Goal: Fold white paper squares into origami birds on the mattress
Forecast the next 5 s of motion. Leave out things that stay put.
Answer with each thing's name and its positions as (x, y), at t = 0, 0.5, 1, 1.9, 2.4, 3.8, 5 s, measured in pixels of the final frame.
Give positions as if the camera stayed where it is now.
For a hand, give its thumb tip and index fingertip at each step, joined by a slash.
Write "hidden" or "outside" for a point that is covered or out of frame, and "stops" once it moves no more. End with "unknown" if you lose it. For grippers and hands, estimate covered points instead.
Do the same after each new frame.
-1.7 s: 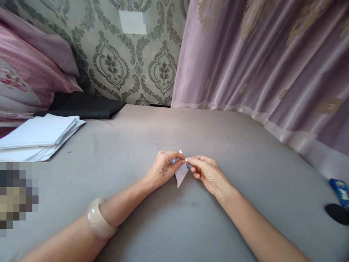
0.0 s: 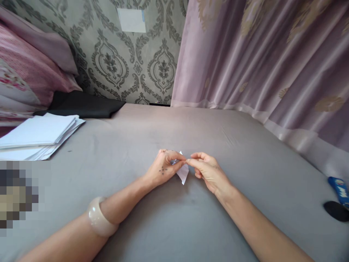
white origami bird: (183, 170) (182, 169) (181, 169) (181, 164) (186, 163) stops
left hand: (187, 162)/(188, 165) (185, 160)/(186, 163) (184, 159)/(187, 162) (175, 154)/(177, 144) (178, 169)/(185, 167) (183, 167)/(184, 166) (168, 163)/(178, 158)
right hand: (187, 161)/(191, 158) (189, 161)/(191, 159) (190, 162)/(187, 163) (189, 168)/(185, 168) (190, 170)/(183, 172) (183, 152)/(185, 156) (189, 162)/(188, 163)

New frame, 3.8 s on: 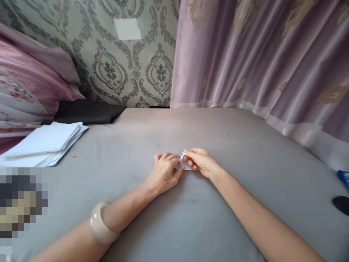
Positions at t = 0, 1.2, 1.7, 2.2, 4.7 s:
white origami bird: (183, 162) (182, 160) (237, 124) hidden (234, 126)
left hand: (183, 167)/(184, 165) (168, 164)/(178, 158) (167, 156)/(171, 155) (169, 155)/(171, 155) unknown
right hand: (183, 152)/(185, 156) (189, 162)/(188, 163) (234, 127)/(239, 125) unknown

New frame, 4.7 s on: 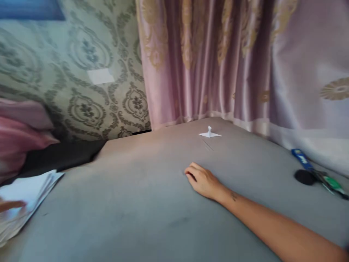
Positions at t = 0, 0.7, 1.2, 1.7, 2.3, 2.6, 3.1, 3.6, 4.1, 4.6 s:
white paper square: (25, 194) (22, 192) (21, 191) (109, 158) (161, 179) (162, 177) (161, 170) (152, 178) (164, 194) (163, 184)
right hand: (189, 174)/(185, 176) (189, 174)/(186, 176) (188, 177)/(188, 173) (178, 170)/(181, 175) (172, 172)/(171, 172) (173, 172)/(171, 172) (174, 173)/(172, 181) (170, 179)/(169, 170) (181, 189)/(172, 193) (176, 183)/(178, 192)

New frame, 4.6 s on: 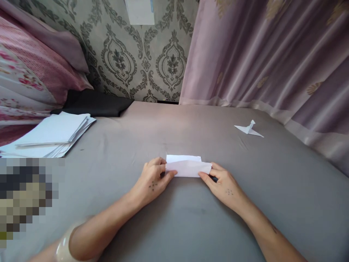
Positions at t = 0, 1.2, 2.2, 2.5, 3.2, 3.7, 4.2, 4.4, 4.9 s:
white paper square: (187, 167) (184, 165) (185, 165) (184, 165) (184, 166) (185, 165) (182, 154) (181, 153) (184, 163)
left hand: (174, 170)/(169, 181) (171, 163)/(166, 173) (174, 165)/(176, 167) (171, 170)/(175, 166) (165, 173)/(164, 165) (168, 166)/(167, 167) (167, 173)/(170, 173) (167, 174)/(171, 173) (156, 170)/(163, 158)
right hand: (201, 172)/(200, 180) (197, 164)/(208, 175) (200, 175)/(189, 172) (175, 190)/(176, 170) (202, 189)/(199, 176) (200, 177)/(197, 177) (194, 171)/(189, 156) (196, 170)/(193, 153) (194, 179)/(182, 181)

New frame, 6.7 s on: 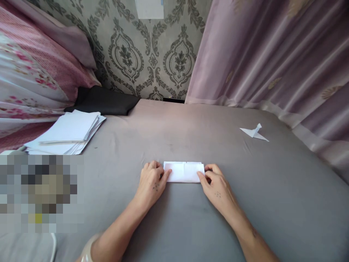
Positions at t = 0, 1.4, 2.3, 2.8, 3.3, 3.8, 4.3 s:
white paper square: (184, 172) (183, 171) (181, 171) (184, 172) (183, 172) (183, 171) (187, 166)
left hand: (169, 170)/(164, 180) (169, 168)/(164, 176) (166, 166)/(167, 165) (168, 176)/(172, 169) (163, 177)/(171, 170) (163, 165)/(163, 162) (166, 166)/(167, 163)
right hand: (199, 173)/(204, 185) (198, 170)/(203, 178) (199, 175)/(192, 176) (174, 197)/(174, 177) (191, 193)/(189, 182) (213, 180)/(208, 176) (206, 179)/(203, 180)

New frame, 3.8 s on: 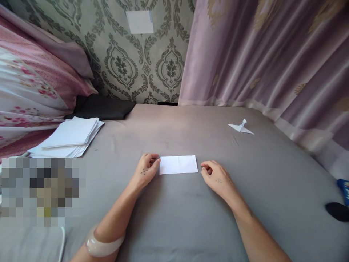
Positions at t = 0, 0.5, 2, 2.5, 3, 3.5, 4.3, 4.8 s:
white paper square: (178, 164) (181, 158) (174, 156) stops
left hand: (159, 160)/(160, 158) (162, 159)/(163, 157) (178, 174)/(180, 170) (179, 171)/(178, 174) (181, 165)/(177, 170) stops
right hand: (205, 169)/(201, 167) (198, 168)/(195, 169) (192, 170)/(185, 167) (194, 174)/(189, 175) (194, 171)/(192, 174) (194, 170)/(193, 174) (199, 169)/(196, 170) (192, 174)/(183, 174)

